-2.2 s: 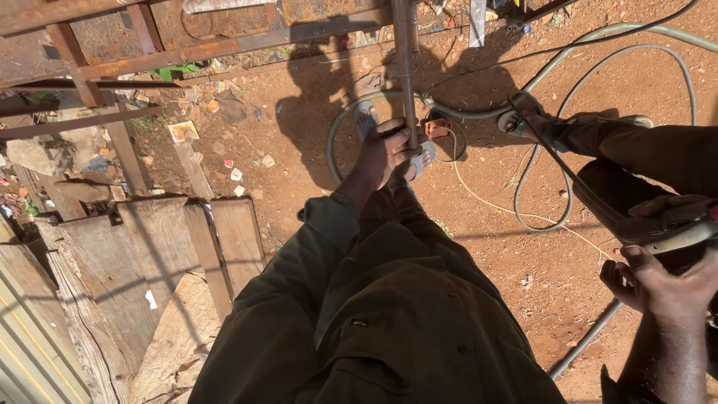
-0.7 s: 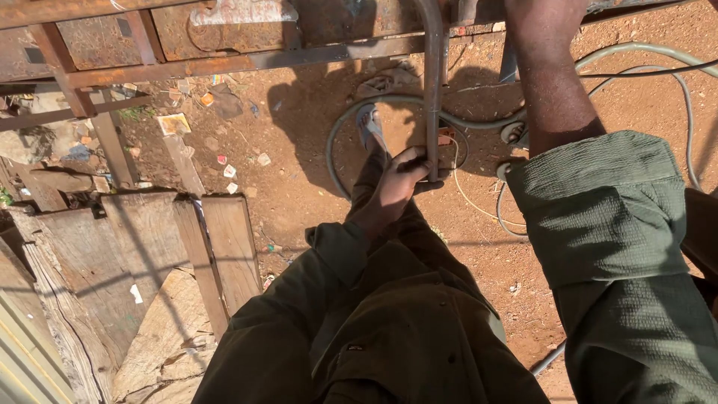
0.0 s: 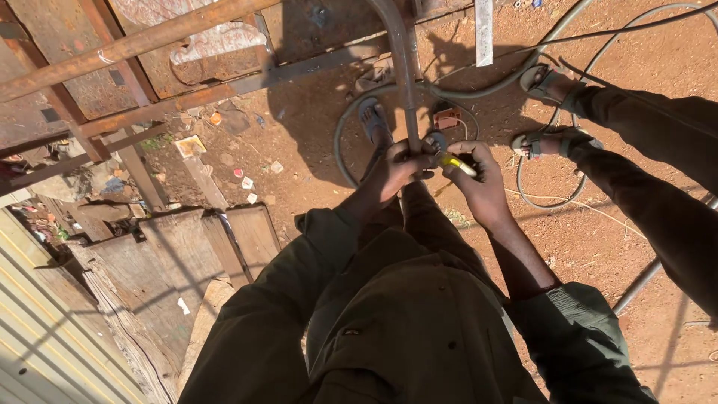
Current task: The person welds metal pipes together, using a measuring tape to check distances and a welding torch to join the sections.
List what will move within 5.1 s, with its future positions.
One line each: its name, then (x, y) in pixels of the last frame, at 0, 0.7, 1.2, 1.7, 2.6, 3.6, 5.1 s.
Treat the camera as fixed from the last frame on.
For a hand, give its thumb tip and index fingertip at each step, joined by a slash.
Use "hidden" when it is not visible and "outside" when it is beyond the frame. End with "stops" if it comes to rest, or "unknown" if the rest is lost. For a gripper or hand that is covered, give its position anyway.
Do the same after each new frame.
bent rusty metal pipe: (389, 17) (387, 35) (401, 40) (402, 52) (404, 56) (407, 60) (405, 62)
yellow tape measure: (458, 166) (486, 237) (466, 262) (439, 262) (435, 266) stops
left hand: (428, 158)/(432, 150) (422, 151)/(419, 141) (412, 146)/(419, 134) (410, 144)/(419, 132) (405, 145)/(414, 128) stops
right hand: (447, 171)/(451, 152) (477, 233)/(474, 230) (460, 238)/(456, 240) (442, 237)/(442, 241) (432, 240)/(428, 242) stops

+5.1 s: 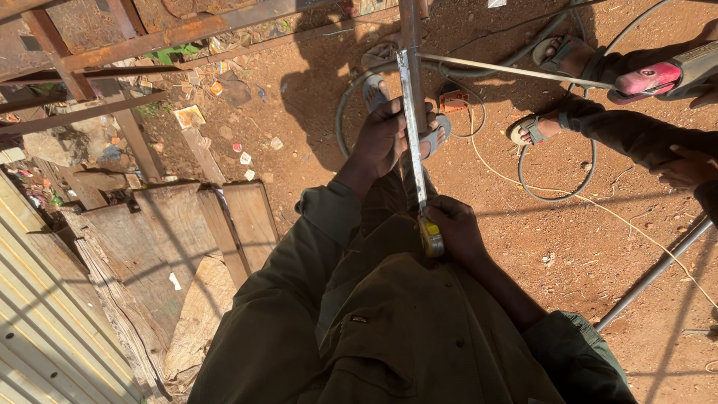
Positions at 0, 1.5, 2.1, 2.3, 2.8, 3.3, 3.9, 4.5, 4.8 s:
bent rusty metal pipe: (409, 25) (405, 23) (403, 26) (402, 25) (401, 24) (402, 25) outside outside outside
yellow tape measure: (431, 237) (429, 236) (429, 237) (428, 238) (429, 237) (429, 238) (447, 221) outside outside
left hand: (405, 113)/(417, 98) (404, 120)/(415, 99) (403, 108)/(413, 99) (402, 110)/(411, 95) (401, 108)/(410, 96) (401, 110)/(410, 96) (363, 139)/(364, 132) (209, 15)/outside outside
right hand: (428, 209)/(421, 210) (426, 209)/(420, 210) (424, 212)/(421, 211) (425, 213)/(420, 212) (426, 210)/(422, 210) (428, 211)/(423, 210) (456, 179)/(435, 181) outside outside

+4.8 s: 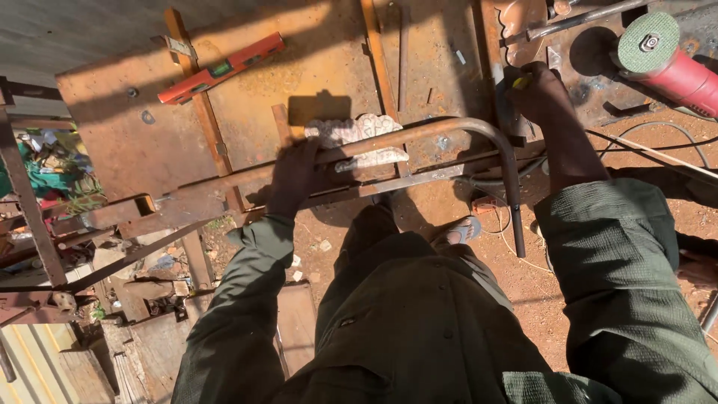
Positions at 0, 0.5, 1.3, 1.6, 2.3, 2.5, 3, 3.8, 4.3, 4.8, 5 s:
bent rusty metal pipe: (393, 138) (409, 118) (464, 38) outside outside outside outside outside outside outside outside
yellow tape measure: (522, 82) (517, 66) stops
left hand: (321, 163)/(320, 143) (325, 167)/(316, 143) (347, 224)/(341, 212) (338, 218)/(330, 204) (267, 222)/(268, 218) (210, 226)/(220, 228) outside outside outside outside outside
right hand: (509, 93)/(525, 71) (530, 207)/(537, 200) (550, 253)/(563, 230) (530, 285)/(537, 269) (335, 353)/(316, 300) (204, 398)/(167, 327) outside unknown

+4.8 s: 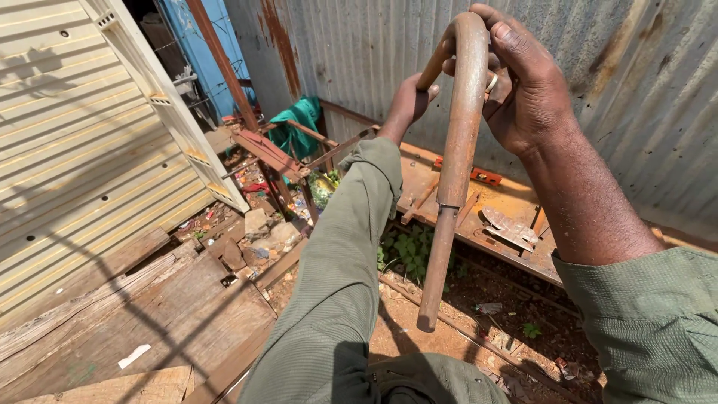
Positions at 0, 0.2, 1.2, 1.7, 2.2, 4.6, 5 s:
bent rusty metal pipe: (466, 30) (479, 42) (472, 240) (471, 235) (466, 245) (461, 247) (457, 250)
left hand: (439, 85)/(433, 78) (421, 125)/(411, 121) (421, 301)/(410, 308) (442, 290)/(430, 294) (444, 295)/(432, 299) (444, 300)/(432, 311) (442, 302)/(431, 309)
right hand: (504, 28)/(474, 10) (539, 46)/(483, 45) (643, 345)/(629, 339) outside unknown

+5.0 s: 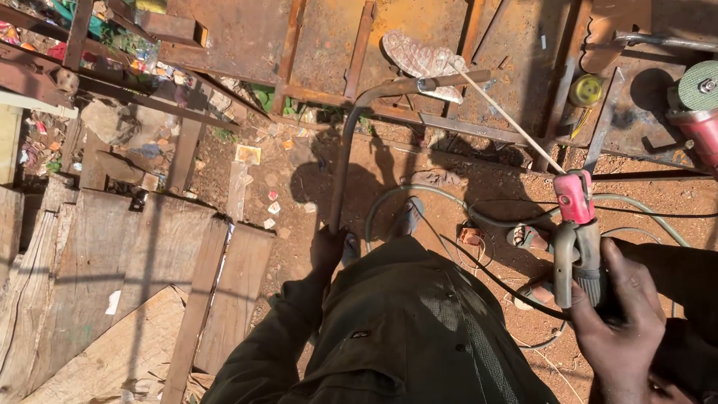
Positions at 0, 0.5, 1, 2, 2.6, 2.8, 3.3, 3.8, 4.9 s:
red-tipped welding electrode holder: (578, 230) (514, 212) (513, 209) (509, 209) (517, 212) (507, 210) stops
right hand: (574, 282)/(608, 249) (514, 258)/(533, 220) (511, 254)/(533, 217) (510, 254)/(530, 216) (512, 256)/(535, 220) (505, 255)/(526, 220) stops

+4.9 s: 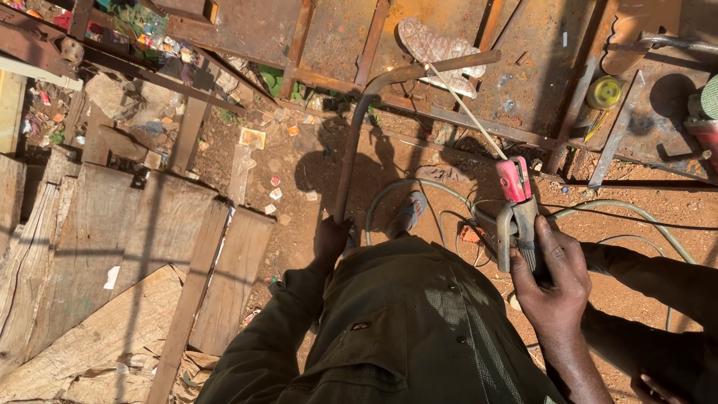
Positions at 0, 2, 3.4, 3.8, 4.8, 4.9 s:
bent rusty metal pipe: (356, 123) (341, 104) (361, 98) (358, 101) (361, 83) (361, 87)
short straight metal pipe: hidden hidden (433, 145) (474, 140) (452, 144) (445, 161)
left hand: (353, 218)/(346, 228) (344, 205)/(338, 219) (349, 189)/(345, 193) (344, 187)/(339, 188) (343, 183)/(337, 187) (344, 188)/(339, 197)
right hand: (515, 255)/(540, 221) outside (433, 196)/(437, 194) (449, 163)/(435, 166) (464, 180)/(478, 183) (453, 189)/(466, 191)

